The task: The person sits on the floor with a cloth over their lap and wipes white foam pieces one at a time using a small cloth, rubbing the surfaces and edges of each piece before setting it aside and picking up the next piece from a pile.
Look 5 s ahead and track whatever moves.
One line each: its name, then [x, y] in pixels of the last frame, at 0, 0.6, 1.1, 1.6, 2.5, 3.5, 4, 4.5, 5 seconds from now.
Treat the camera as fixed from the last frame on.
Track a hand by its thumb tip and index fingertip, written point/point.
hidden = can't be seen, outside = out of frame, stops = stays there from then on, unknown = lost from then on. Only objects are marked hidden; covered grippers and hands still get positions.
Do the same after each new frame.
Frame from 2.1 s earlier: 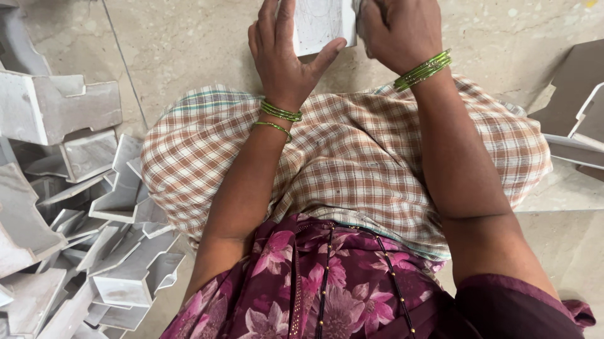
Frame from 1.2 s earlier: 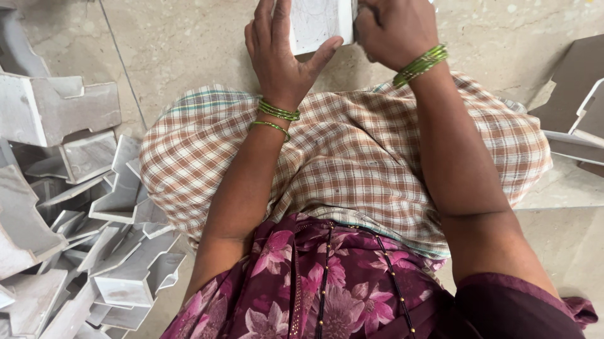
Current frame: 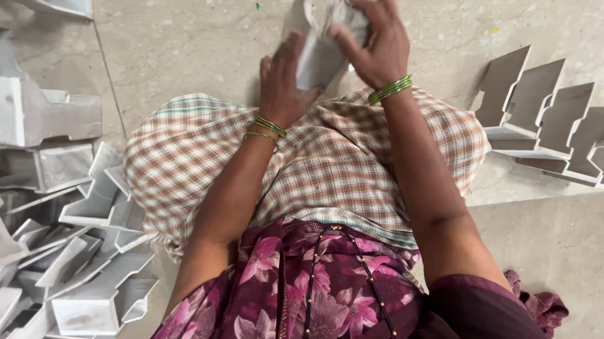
white notched foam holder: [323, 45] [330, 51] [472, 54] [488, 133] [515, 193] hidden hidden hidden [518, 191]
white notched foam holder: hidden hidden hidden hidden hidden outside outside outside [282, 43]
small grey wiping cloth: [347, 17] [312, 64] [465, 45] [485, 113] [515, 221] [348, 49] [331, 81] [336, 77] [360, 56]
left hand: [318, 88]/[297, 35] [297, 108]/[285, 60] [305, 112]/[296, 64] [303, 116]/[298, 75] [306, 121]/[309, 100] [5, 206]/outside outside outside [247, 35]/[237, 24]
right hand: [338, 32]/[354, 8] [302, 76]/[322, 70] [456, 59]/[467, 59] [478, 159]/[483, 153] [504, 218]/[520, 221] [334, 58]/[339, 48] [318, 91]/[324, 77] [322, 82]/[327, 75] [372, 26]/[355, 36]

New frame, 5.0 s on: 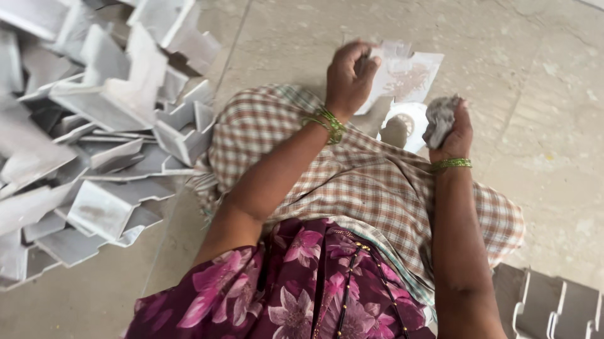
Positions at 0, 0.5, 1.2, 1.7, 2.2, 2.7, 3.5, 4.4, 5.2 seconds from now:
white notched foam holder: [398, 77] [413, 94] [428, 89] [430, 94] [428, 92] [409, 97] [417, 98] [430, 99] [414, 103]
small grey wiping cloth: [441, 121] [456, 83] [391, 89] [387, 98] [390, 94] [413, 94] [458, 103] [395, 99] [442, 102]
left hand: [377, 59]/[373, 48] [386, 86]/[387, 85] [391, 138]/[380, 73] [390, 128]/[378, 71] [392, 136]/[382, 72] [390, 136]/[382, 74] [389, 136]/[384, 74] [390, 141]/[385, 79] [389, 141]/[386, 79]
right hand: [463, 103]/[443, 104] [455, 91]/[463, 74] [397, 104]/[401, 85] [392, 110]/[395, 105] [397, 107]/[401, 100] [418, 100]/[420, 94] [467, 109]/[472, 103] [400, 100]/[397, 96] [456, 94]/[459, 98]

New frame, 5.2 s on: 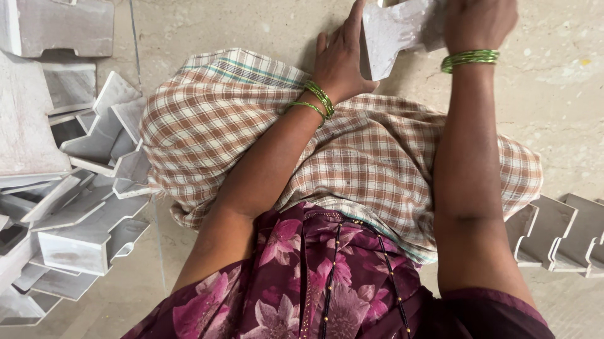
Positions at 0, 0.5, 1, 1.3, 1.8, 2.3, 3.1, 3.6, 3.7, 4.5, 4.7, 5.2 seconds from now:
white notched foam holder: [401, 28] [401, 27] [396, 34] [390, 37] [391, 31] [391, 31] [406, 20] [385, 37] [392, 31] [388, 34] [381, 35] [400, 30]
small grey wiping cloth: [442, 11] [437, 14] [440, 43] [420, 29] [413, 34] [417, 23] [364, 53] [398, 24] [434, 10] [385, 29] [397, 22] [368, 31]
left hand: [374, 84]/[358, 0] [375, 81]/outside [373, 86]/[343, 1] [365, 102]/[337, 24] [369, 90]/[343, 13] [371, 89]/[347, 12] [371, 86]/[343, 12] [368, 84]/[345, 12] [369, 85]/[346, 12] [371, 85]/[345, 12] stops
right hand: outside/[466, 1] [452, 31]/[450, 18] [454, 64]/[449, 49] [451, 29]/[430, 24] [416, 43]/[412, 28] [433, 39]/[426, 22] [367, 67]/[367, 47] [413, 33]/[408, 18] [439, 22]/[443, 1] [397, 43]/[396, 24] [409, 29]/[407, 10] [384, 42]/[377, 26]

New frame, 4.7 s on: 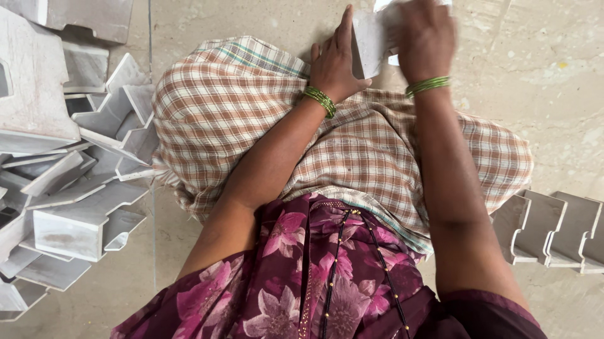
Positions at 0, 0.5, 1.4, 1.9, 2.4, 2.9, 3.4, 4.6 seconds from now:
white notched foam holder: [379, 33] [397, 28] [397, 26] [384, 27] [397, 15] [387, 19] [344, 6] [329, 1]
small grey wiping cloth: [394, 19] [369, 25] [359, 61] [421, 26] [444, 19] [431, 26] [453, 15] [341, 55]
left hand: [369, 83]/[347, 9] [371, 82]/[344, 8] [367, 73]/[337, 3] [368, 75]/[340, 3] [355, 57]/[382, 16] [358, 60]/[392, 44] [373, 46]/[356, 34] outside
right hand: [405, 26]/[404, 7] [383, 36]/[377, 20] [370, 65]/[362, 57] [436, 38]/[435, 25] [445, 31]/[456, 13] [430, 35]/[442, 15] [448, 23]/[464, 2] [333, 70]/[334, 65]

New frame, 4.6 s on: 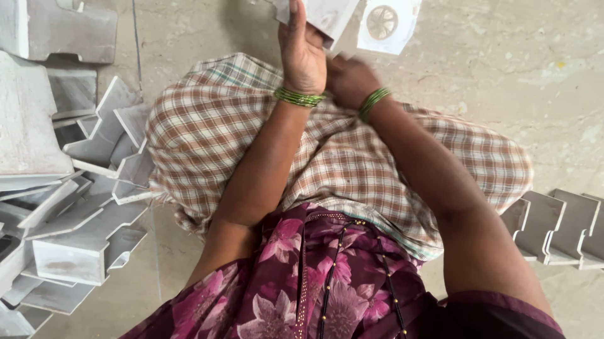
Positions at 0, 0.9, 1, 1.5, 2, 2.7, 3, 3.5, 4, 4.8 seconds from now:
white notched foam holder: [321, 14] [369, 21] [380, 30] [396, 15] [377, 20] [372, 18] [370, 23] [371, 18] [376, 20] [383, 25]
small grey wiping cloth: [335, 62] outside [433, 22] [379, 36] [393, 23] [362, 35] [388, 23] [368, 26] [363, 39] [469, 23]
left hand: [294, 9]/outside [358, 25]/[368, 26] [356, 37]/[377, 28] [378, 73]/[366, 11] [373, 70]/[372, 59] [364, 76]/[364, 67] [371, 75]/[369, 66] [368, 78]/[364, 70] [369, 76]/[368, 69] [355, 79]/[349, 31]
right hand: [328, 77]/[329, 72] [494, 11]/outside [440, 29]/[447, 6] [382, 55]/[390, 26] [387, 30]/[399, 14] [367, 47]/[368, 27] [386, 43]/[389, 20] [373, 37]/[373, 22] [366, 55]/[370, 41] [465, 29]/[473, 12]

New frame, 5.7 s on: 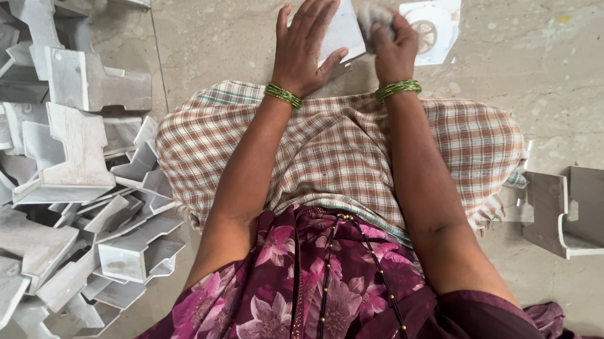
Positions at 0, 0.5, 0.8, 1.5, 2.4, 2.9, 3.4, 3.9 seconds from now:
white notched foam holder: [338, 33] [334, 30] [330, 32] [320, 38] [310, 44] [310, 48] [311, 54] [312, 59]
small grey wiping cloth: [376, 21] [390, 15] [368, 26] [343, 60] [336, 61] [341, 53] [351, 55] [350, 37]
left hand: [348, 49]/outside [350, 35]/outside [347, 22]/outside [322, 18]/outside [306, 22]/[279, 7] [302, 24]/[276, 9] [309, 40]/[287, 13] [313, 46]/[293, 18]
right hand: [376, 21]/[374, 9] [394, 11]/outside [371, 31]/[379, 18] [347, 61]/[349, 48] [334, 63]/[333, 52] [345, 57]/[343, 48] [351, 53]/[353, 43] [353, 43]/[356, 30]

